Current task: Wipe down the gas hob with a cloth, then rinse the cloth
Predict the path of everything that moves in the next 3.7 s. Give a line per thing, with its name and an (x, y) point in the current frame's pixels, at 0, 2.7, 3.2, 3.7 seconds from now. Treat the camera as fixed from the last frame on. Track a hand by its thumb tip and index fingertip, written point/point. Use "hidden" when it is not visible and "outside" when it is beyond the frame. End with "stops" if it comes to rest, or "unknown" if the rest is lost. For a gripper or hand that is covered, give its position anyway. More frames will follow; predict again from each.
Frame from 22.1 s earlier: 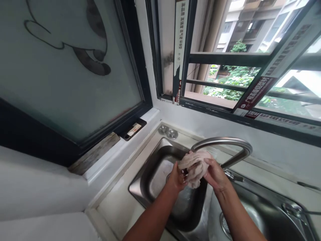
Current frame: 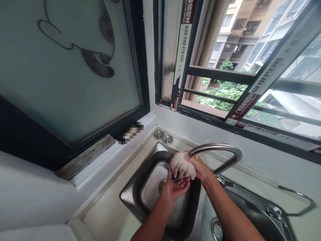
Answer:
pale pink cloth: (183, 166) (186, 164) (181, 156) hidden
left hand: (170, 168)/(181, 172) (178, 156)/(186, 158) (178, 149)/(182, 148) unknown
right hand: (180, 158)/(180, 157) (194, 150)/(194, 154) (196, 157)/(191, 161) (232, 188)/(234, 183)

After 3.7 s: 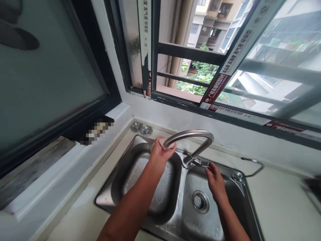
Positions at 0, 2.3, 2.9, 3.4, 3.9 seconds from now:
pale pink cloth: hidden (169, 198) outside (177, 212) (170, 200)
right hand: (207, 169)/(209, 163) (161, 170)/(161, 171) (213, 213)/(193, 193) (166, 192)/(168, 184) (163, 198)/(166, 188)

